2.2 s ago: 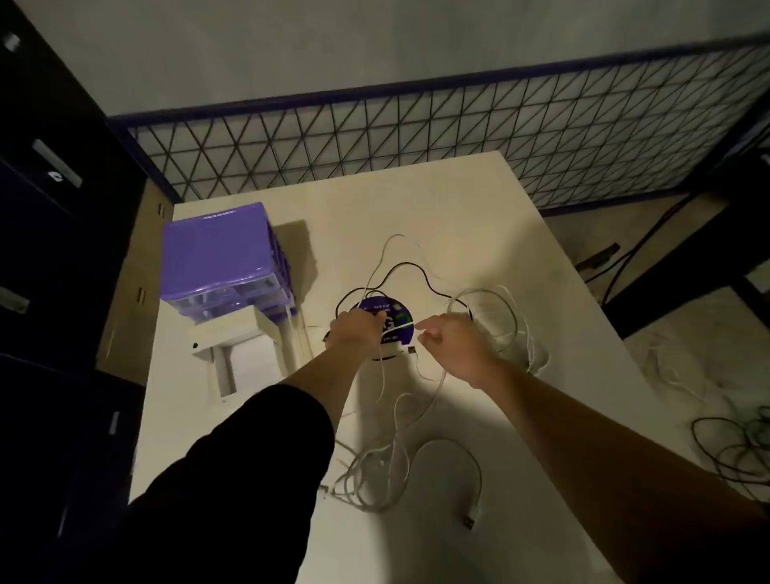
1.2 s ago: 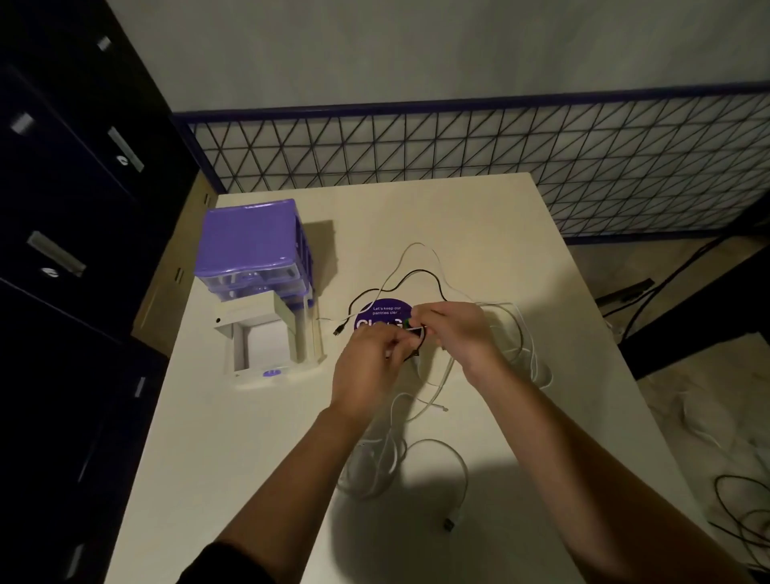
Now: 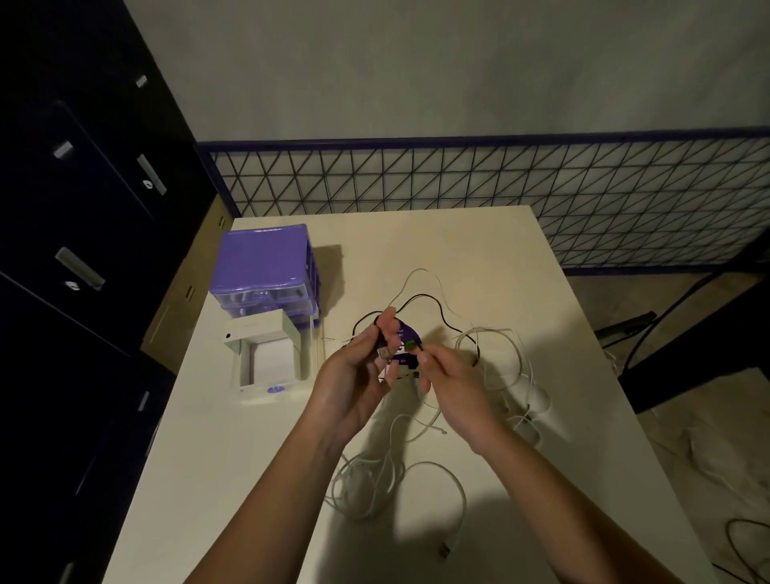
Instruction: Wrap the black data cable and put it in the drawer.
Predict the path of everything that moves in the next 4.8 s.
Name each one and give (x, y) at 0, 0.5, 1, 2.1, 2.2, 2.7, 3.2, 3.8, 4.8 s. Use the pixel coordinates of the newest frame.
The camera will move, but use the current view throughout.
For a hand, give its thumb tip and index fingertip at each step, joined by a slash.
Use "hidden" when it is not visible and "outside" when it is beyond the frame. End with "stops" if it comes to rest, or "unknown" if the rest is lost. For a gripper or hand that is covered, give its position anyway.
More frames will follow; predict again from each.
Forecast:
short black data cable: (409, 344) (406, 348) (415, 352) (407, 354) (406, 356) (404, 370) (409, 354) (409, 353) (402, 343)
left hand: (379, 330)/(397, 313) (383, 344)/(398, 334) (383, 337)/(380, 357) (386, 332)/(394, 350) (383, 331)/(393, 348) (387, 339)/(395, 357) (395, 348)/(413, 350) (391, 335)/(403, 336) (379, 334)/(383, 341)
right hand: (422, 350)/(411, 362) (403, 359)/(411, 371) (434, 338)/(432, 337) (415, 344)/(402, 347) (414, 341)/(405, 353) (409, 349)/(401, 352) (424, 340)/(420, 339) (418, 336)/(412, 336) (420, 350)/(414, 340)

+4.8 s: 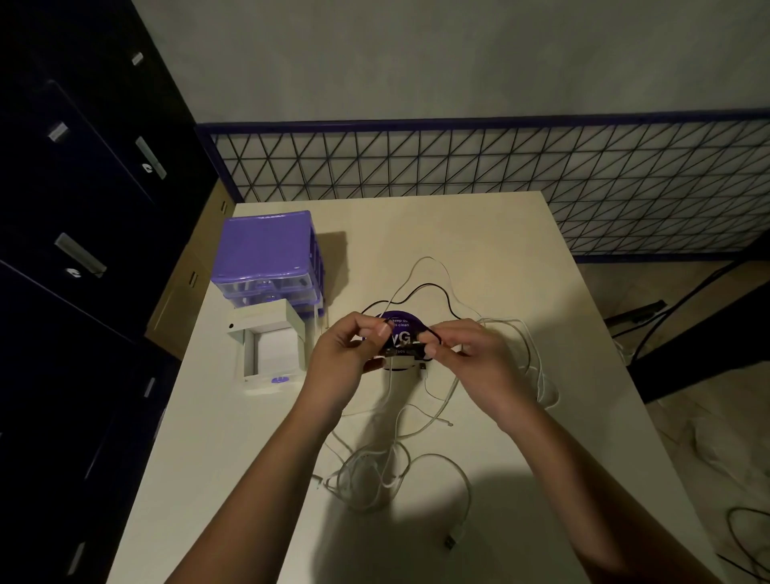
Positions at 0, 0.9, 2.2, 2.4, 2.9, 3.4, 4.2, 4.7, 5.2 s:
left hand: (386, 329)/(389, 336) (394, 331)/(397, 336) (386, 326)/(389, 335) (392, 331)/(395, 338) (398, 325)/(401, 334) (405, 323)/(408, 330) (408, 318)/(423, 327) (399, 327)/(412, 334) (398, 322)/(408, 330)
right hand: (427, 346)/(421, 335) (421, 330)/(401, 316) (435, 345)/(431, 338) (437, 330)/(436, 323) (428, 337)/(422, 331) (411, 348)/(417, 321) (429, 340)/(425, 324) (421, 339)/(417, 318) (418, 341)/(412, 329)

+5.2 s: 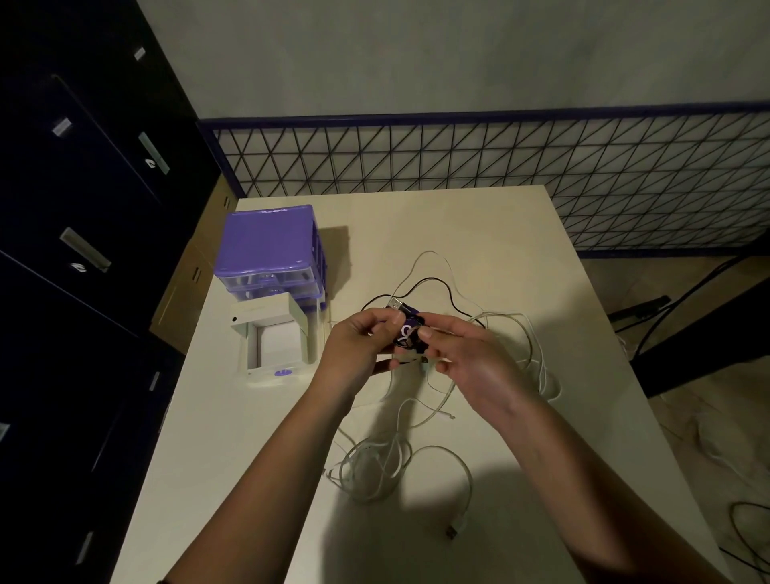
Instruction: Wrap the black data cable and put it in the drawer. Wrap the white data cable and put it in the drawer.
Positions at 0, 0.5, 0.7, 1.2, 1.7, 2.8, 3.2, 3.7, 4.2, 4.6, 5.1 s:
short black data cable: (409, 329) (410, 330) (404, 334) (395, 339) (359, 340) (273, 358) stops
thick white data cable: (446, 397) (446, 397) (446, 397) (446, 397) (446, 397) (446, 397) (446, 397) (446, 397) (430, 413) (420, 405) (404, 355)
left hand: (400, 314)/(409, 321) (408, 317)/(418, 322) (399, 317)/(408, 326) (386, 325)/(395, 324) (348, 326)/(355, 328) (247, 364)/(242, 355) (245, 363)/(240, 351) (305, 360)/(303, 351) (400, 419)/(388, 424) (386, 402)/(374, 417) (350, 344)/(369, 359)
right hand: (420, 333)/(414, 321) (411, 337)/(417, 319) (407, 345)/(410, 322) (399, 346)/(399, 336) (364, 339)/(363, 330) (278, 338)/(279, 344) (282, 348)/(274, 349) (374, 354)/(375, 354) (425, 405)/(422, 393) (429, 412)/(427, 405) (441, 352)/(437, 348)

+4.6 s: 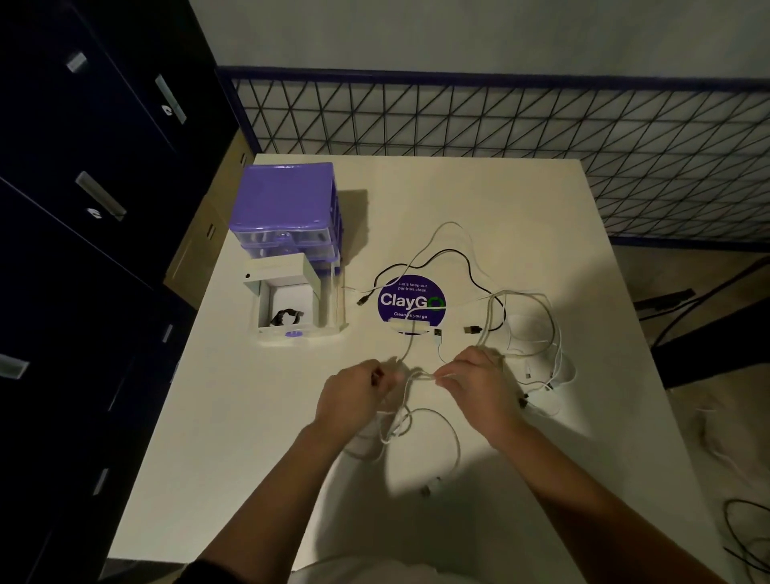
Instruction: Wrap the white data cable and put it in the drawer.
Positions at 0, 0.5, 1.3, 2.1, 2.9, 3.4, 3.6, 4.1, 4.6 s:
thick white data cable: (431, 377) (419, 325) (433, 283) (439, 262) (415, 292) (436, 284) (432, 268) (431, 263) (362, 223)
left hand: (397, 371)/(384, 384) (365, 309)/(384, 326) (380, 308)/(390, 314) (391, 291)/(402, 308) (383, 248)/(410, 245) (410, 289)/(432, 305) (411, 273)/(438, 298) (399, 250)/(428, 250) (331, 224)/(336, 212)
right hand: (440, 384)/(437, 377) (459, 325)/(454, 320) (513, 277)/(489, 281) (466, 275)/(456, 283) (417, 316)/(413, 312) (468, 264)/(455, 275) (466, 249)/(454, 257) (452, 270)/(434, 247) (461, 293)/(452, 308)

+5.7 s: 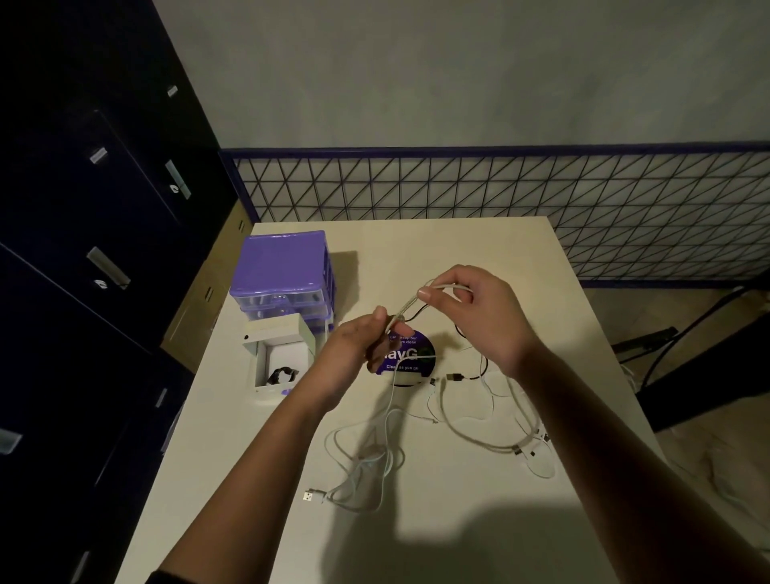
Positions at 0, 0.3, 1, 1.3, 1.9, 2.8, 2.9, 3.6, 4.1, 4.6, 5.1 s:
thick white data cable: (407, 308) (396, 313) (375, 325) (367, 326) (418, 335) (413, 351) (415, 351) (424, 330) (416, 331) (422, 330) (416, 333)
left hand: (387, 307)/(411, 336) (380, 303)/(377, 328) (351, 293)/(375, 285) (353, 294)/(364, 282) (408, 330)/(431, 361) (398, 320)/(402, 357) (398, 321)/(405, 357) (408, 323)/(413, 311) (409, 326)/(396, 298) (411, 328)/(425, 320) (408, 325)/(413, 344)
right hand: (421, 288)/(429, 293) (430, 303)/(416, 310) (419, 357)/(401, 352) (411, 354)/(411, 379) (431, 320)/(440, 324) (423, 335)/(417, 341) (425, 335)/(420, 348) (439, 316)/(434, 334) (432, 318)/(420, 328) (442, 312)/(427, 324) (434, 318)/(420, 326)

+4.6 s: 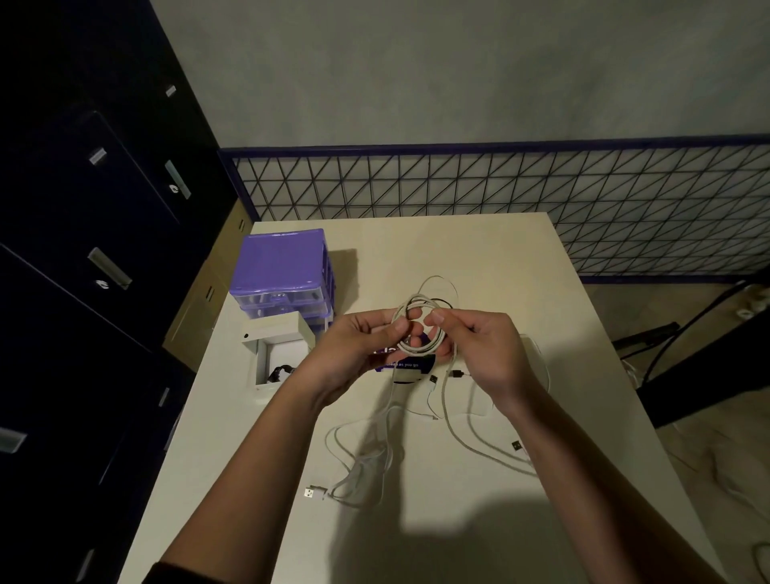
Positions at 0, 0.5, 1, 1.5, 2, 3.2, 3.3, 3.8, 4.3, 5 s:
thick white data cable: (420, 326) (413, 329) (418, 331) (421, 326) (388, 305) (409, 315) (410, 314) (413, 310) (385, 287) (375, 258)
left hand: (408, 325)/(423, 317) (405, 321)/(411, 340) (401, 317)/(420, 335) (404, 318)/(418, 319) (367, 300)/(377, 298) (388, 309)/(398, 306) (392, 310)/(402, 306) (391, 305)/(398, 299) (365, 285)/(370, 280) (355, 259)/(362, 249)
right hand: (439, 308)/(425, 320) (432, 314)/(418, 323) (437, 314)/(423, 325) (441, 308)/(427, 319) (427, 363)/(422, 373) (500, 289)/(487, 275) (480, 293)/(466, 278) (404, 340)/(400, 312) (419, 399)/(407, 390) (416, 395)/(423, 370)

